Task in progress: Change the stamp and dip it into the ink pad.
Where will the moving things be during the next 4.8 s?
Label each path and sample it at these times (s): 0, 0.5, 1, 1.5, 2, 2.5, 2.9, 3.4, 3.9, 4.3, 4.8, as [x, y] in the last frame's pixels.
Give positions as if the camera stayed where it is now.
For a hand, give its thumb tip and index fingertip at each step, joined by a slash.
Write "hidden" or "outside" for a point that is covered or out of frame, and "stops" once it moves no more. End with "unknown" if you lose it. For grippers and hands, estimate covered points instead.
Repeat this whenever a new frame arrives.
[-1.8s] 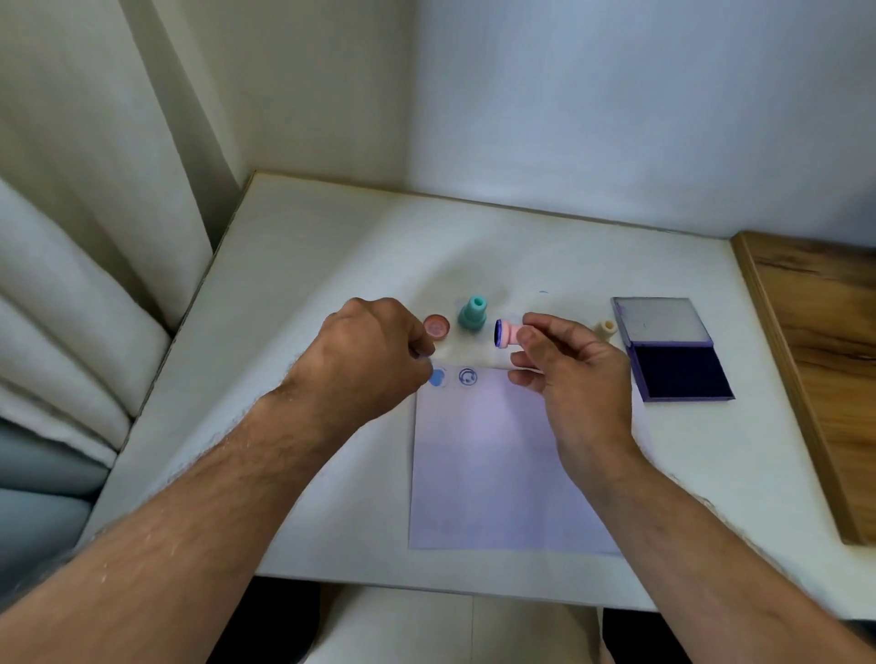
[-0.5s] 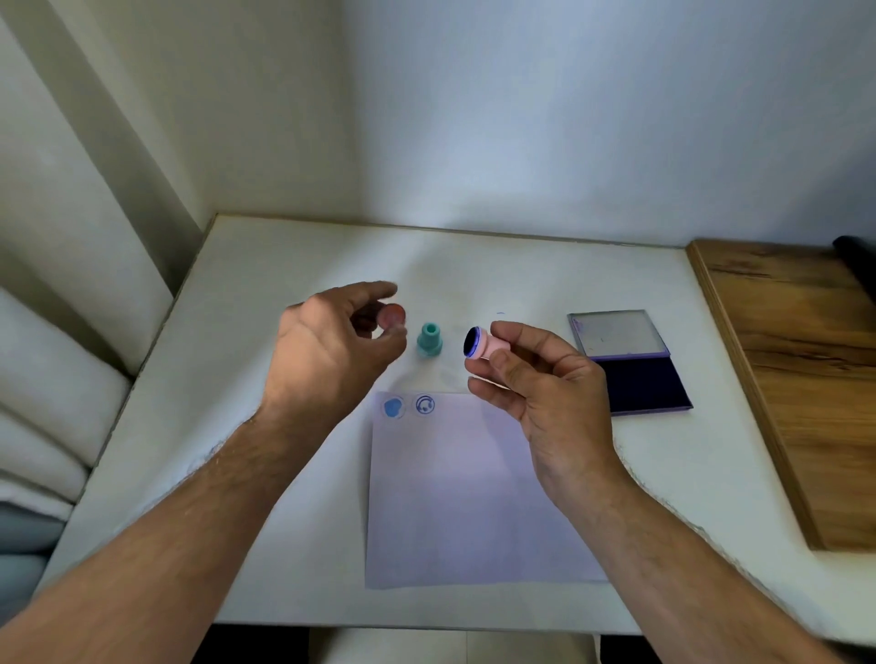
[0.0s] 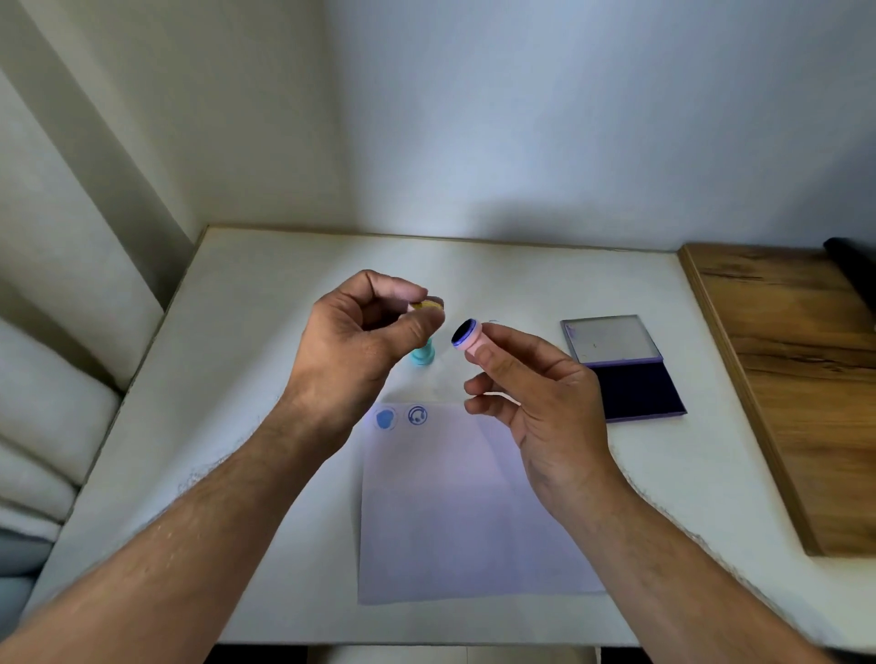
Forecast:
pink stamp: [471, 338] [465, 343] [477, 342] [468, 345] [474, 338] [489, 353] hidden hidden hidden hidden hidden
pink stamp cap: [430, 305] [453, 325] [457, 334] [453, 331] [460, 340] hidden hidden hidden hidden hidden hidden
teal stamp: [423, 353] [423, 353] [423, 353] [423, 353] [423, 353] [423, 353] [423, 353] [415, 351] [453, 333] [478, 329] [472, 313]
teal stamp cap: hidden hidden hidden hidden hidden hidden hidden hidden [435, 333] [463, 321] [457, 307]
left hand: [433, 318]/[424, 304] [435, 331]/[455, 304] [450, 348]/[462, 329] [445, 349]/[459, 325] [424, 327]/[423, 293] [401, 318]/[403, 290] [383, 322]/[389, 291] [375, 321]/[384, 288] [437, 351]/[448, 303] [457, 342]/[462, 296] [453, 315]/[456, 290]
right hand: [478, 349]/[474, 333] [472, 357]/[477, 332] [476, 354]/[481, 328] [473, 351]/[472, 336] [491, 333]/[489, 313] [504, 348]/[496, 289] [447, 344]/[429, 292] [433, 353]/[410, 321] [468, 308]/[461, 334] [491, 306]/[474, 343] [477, 318]/[468, 310]

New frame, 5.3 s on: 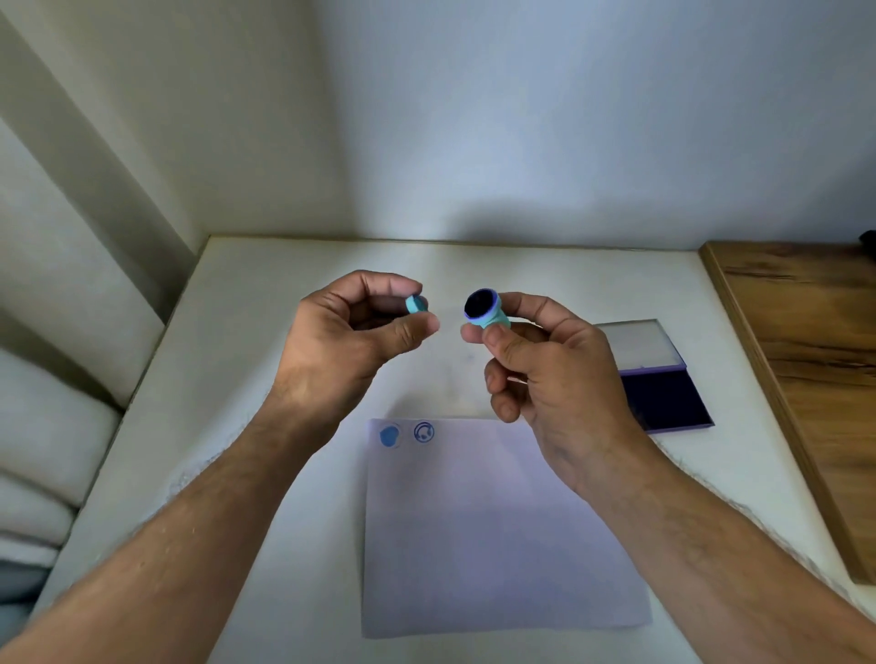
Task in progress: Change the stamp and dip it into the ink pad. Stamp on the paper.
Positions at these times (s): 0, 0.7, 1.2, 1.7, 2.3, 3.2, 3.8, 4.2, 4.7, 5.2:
teal stamp: [486, 311] [480, 317] [511, 305] [649, 341] [671, 404] [693, 402] [478, 411] [471, 422] [467, 433] [466, 434]
teal stamp cap: [416, 304] [394, 366] [394, 371] [412, 376] stops
left hand: [436, 327]/[420, 296] [382, 361]/[402, 342] [409, 377]/[400, 345] [450, 338]/[434, 320] [467, 337]/[463, 325] [453, 359]/[449, 350] [449, 449]/[445, 401] [432, 443]/[443, 415] stops
right hand: [483, 335]/[479, 308] [478, 336]/[464, 314] [511, 321]/[505, 304] [660, 325]/[652, 311] [666, 396]/[671, 383] [688, 399]/[688, 379] [477, 399]/[476, 374] [469, 418]/[466, 391] [461, 429]/[456, 404] [466, 427]/[446, 405]

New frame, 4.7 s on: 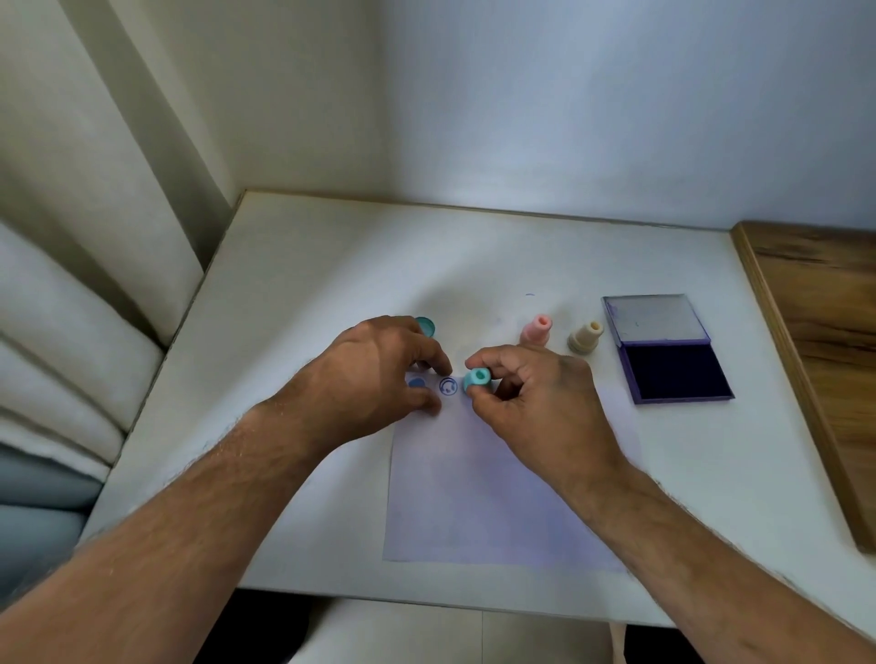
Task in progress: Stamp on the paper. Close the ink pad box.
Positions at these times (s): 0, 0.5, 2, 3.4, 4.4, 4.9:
teal stamp: [476, 381] [475, 382] [548, 285] [477, 299] [475, 306] [470, 332]
teal stamp cap: [424, 326] [424, 326] [417, 331] [466, 292] [464, 308] hidden
left hand: [441, 395]/[453, 370] [441, 396]/[452, 372] [421, 332]/[421, 305] [456, 299]/[477, 287] [427, 290]/[428, 256] [434, 306]/[442, 277]
right hand: [469, 379]/[466, 355] [475, 378]/[456, 356] [552, 284]/[552, 273] [488, 303]/[486, 295] [474, 300]/[481, 276] [468, 326]/[470, 290]

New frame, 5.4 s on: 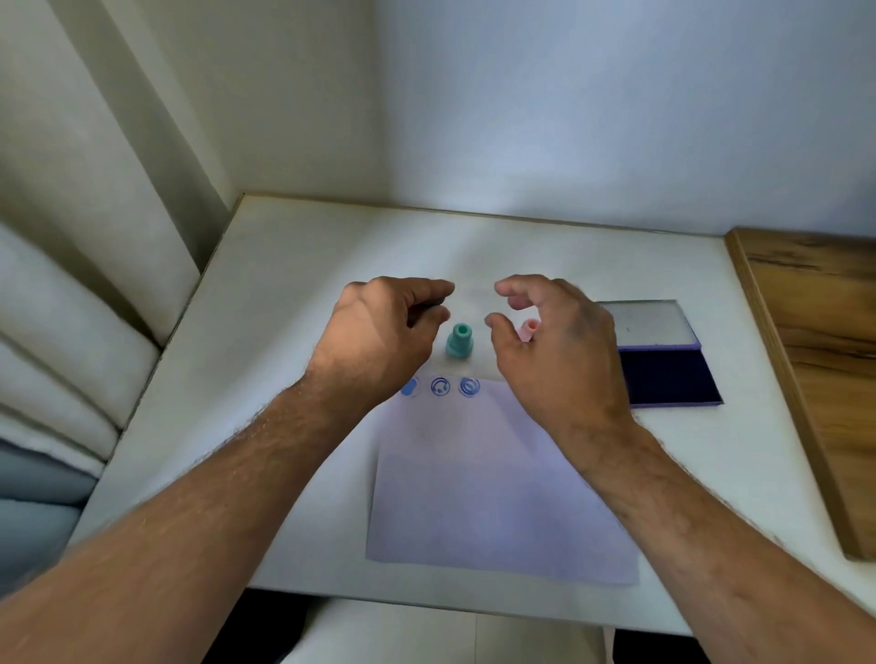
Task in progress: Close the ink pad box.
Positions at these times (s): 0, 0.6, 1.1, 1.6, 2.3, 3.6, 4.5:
purple ink pad box with hinged lid: [661, 353] [661, 353] [661, 353] [661, 356] [655, 354] [699, 379] [691, 372]
left hand: [438, 304]/[449, 281] [591, 312]/[604, 287] [641, 296]/[650, 282] [636, 327]/[628, 294] [642, 310]/[631, 292] [672, 408]/[696, 355] [710, 391]/[686, 322]
right hand: [493, 312]/[502, 279] [653, 363]/[695, 321] [621, 397]/[710, 352] [642, 408]/[699, 348] [647, 403]/[699, 353] [739, 371]/[701, 330] [710, 369]/[720, 323]

